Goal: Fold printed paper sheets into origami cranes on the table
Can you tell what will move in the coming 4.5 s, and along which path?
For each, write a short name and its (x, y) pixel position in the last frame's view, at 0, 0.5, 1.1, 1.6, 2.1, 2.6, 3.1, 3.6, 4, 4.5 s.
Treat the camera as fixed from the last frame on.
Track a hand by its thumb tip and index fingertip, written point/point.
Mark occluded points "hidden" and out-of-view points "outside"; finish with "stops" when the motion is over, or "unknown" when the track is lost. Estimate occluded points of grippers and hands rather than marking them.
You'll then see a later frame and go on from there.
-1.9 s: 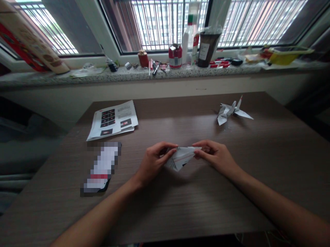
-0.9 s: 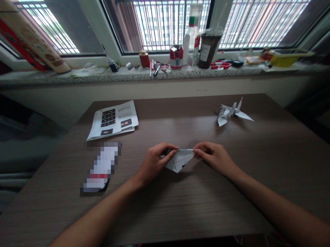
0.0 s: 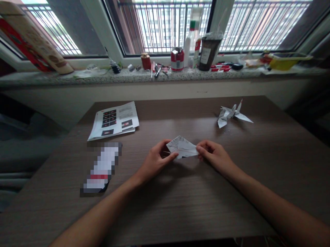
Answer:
partly folded printed paper: (182, 148) (179, 148) (185, 155) (187, 155) (187, 157) (187, 160) (187, 160) (187, 159) (186, 161) (187, 164)
left hand: (178, 154)/(176, 146) (174, 149)/(171, 141) (181, 151)/(182, 147) (184, 150)/(186, 148) (183, 151)/(184, 145) (181, 152)/(186, 150) (182, 150)/(185, 150) (182, 150)/(182, 147) (186, 151)/(185, 153) (187, 153)/(186, 155)
right hand: (196, 147)/(196, 151) (192, 155)/(191, 156) (188, 148)/(189, 149) (190, 147)/(188, 149) (191, 149)/(188, 150) (192, 151)/(188, 149) (190, 151)/(188, 148) (191, 150)/(188, 151) (188, 152)/(187, 153) (188, 152)/(188, 155)

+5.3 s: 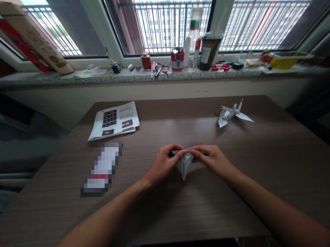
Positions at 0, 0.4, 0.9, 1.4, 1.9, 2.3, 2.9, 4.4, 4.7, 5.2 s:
partly folded printed paper: (185, 163) (187, 160) (188, 162) (191, 160) (191, 162) (186, 157) (184, 152) (184, 150) (188, 152) (187, 154)
left hand: (186, 152)/(186, 154) (186, 151)/(186, 153) (186, 151)/(187, 153) (187, 151)/(190, 150) (188, 154)/(189, 155) (182, 148)/(184, 152) (180, 147)/(181, 147) (179, 147)/(176, 148) (184, 151)/(181, 149) (181, 147)/(179, 148)
right hand: (191, 153)/(185, 154) (191, 152)/(190, 154) (189, 152)/(190, 154) (192, 149)/(192, 152) (189, 151)/(190, 154) (192, 149)/(190, 153) (193, 146)/(195, 145) (194, 146)/(191, 153) (195, 145)/(192, 148) (192, 148)/(189, 148)

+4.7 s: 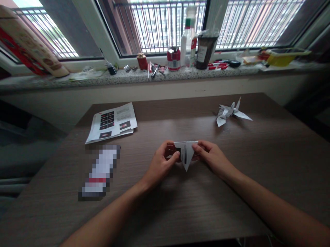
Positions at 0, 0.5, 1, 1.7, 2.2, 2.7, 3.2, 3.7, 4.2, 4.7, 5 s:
partly folded printed paper: (186, 153) (185, 155) (186, 157) (186, 161) (185, 161) (185, 161) (184, 162) (185, 163) (184, 165) (186, 160) (186, 161)
left hand: (181, 152)/(179, 150) (179, 148)/(177, 148) (181, 150)/(180, 149) (181, 151)/(180, 149) (178, 153)/(182, 152) (181, 150)/(181, 151) (182, 152)/(181, 154) stops
right hand: (193, 145)/(190, 148) (190, 148)/(187, 149) (189, 149)/(188, 150) (189, 150)/(188, 151) (191, 148)/(186, 150) (188, 152)/(186, 152) (187, 152)/(186, 154) (187, 153)/(186, 155) (186, 155)/(186, 156) (190, 151)/(190, 152) (187, 153)/(186, 154)

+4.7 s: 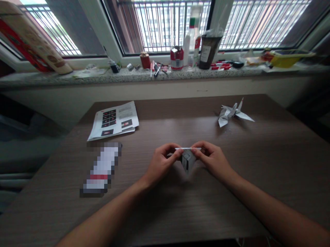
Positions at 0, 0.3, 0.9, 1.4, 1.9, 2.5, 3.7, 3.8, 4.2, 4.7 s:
left hand: (184, 151)/(183, 153) (185, 152)/(184, 154) (186, 151)/(185, 156) (184, 151)/(184, 153) (187, 153)/(185, 155) (187, 155)/(186, 157) (181, 150)/(180, 154) (181, 150)/(180, 154) (179, 151)/(178, 153) (179, 152)/(178, 148)
right hand: (192, 150)/(191, 152) (189, 153)/(188, 154) (190, 152)/(190, 154) (190, 151)/(188, 152) (188, 154)/(187, 155) (188, 155)/(188, 156) (193, 150)/(189, 152) (192, 150)/(188, 151) (190, 157)/(186, 149) (192, 148)/(189, 150)

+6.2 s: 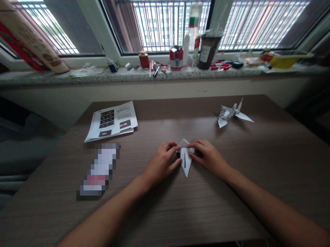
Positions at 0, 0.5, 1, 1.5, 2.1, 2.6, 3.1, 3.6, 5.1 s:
partly folded printed paper: (185, 157) (185, 158) (183, 158) (186, 158) (186, 159) (186, 163) (186, 166) (188, 165) (189, 167)
left hand: (180, 160)/(183, 149) (179, 152)/(178, 155) (176, 158)/(181, 152) (178, 155)/(180, 153) (178, 151)/(179, 150) (178, 151)/(178, 151) (180, 154)/(180, 156) (181, 153)/(183, 152) (184, 155)/(186, 155)
right hand: (190, 154)/(187, 149) (190, 154)/(185, 148) (191, 153)/(185, 149) (195, 152)/(198, 155) (190, 150)/(187, 146) (189, 149)/(188, 151) (188, 154)/(187, 155) (191, 152)/(188, 152) (188, 156)/(188, 159)

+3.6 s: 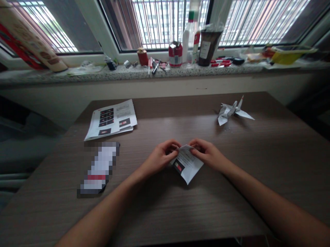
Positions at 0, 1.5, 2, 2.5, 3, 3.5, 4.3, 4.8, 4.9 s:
left hand: (180, 151)/(182, 150) (183, 153)/(185, 153) (184, 154)/(187, 152) (183, 152)/(183, 145) (181, 150)/(181, 150) (179, 151)/(182, 146) (181, 150)/(183, 150) (183, 153)/(183, 153) (184, 154)/(183, 157)
right hand: (190, 150)/(188, 150) (188, 154)/(187, 157) (188, 155)/(186, 156) (189, 152)/(187, 153) (191, 149)/(186, 149) (192, 148)/(187, 145) (190, 151)/(186, 150) stops

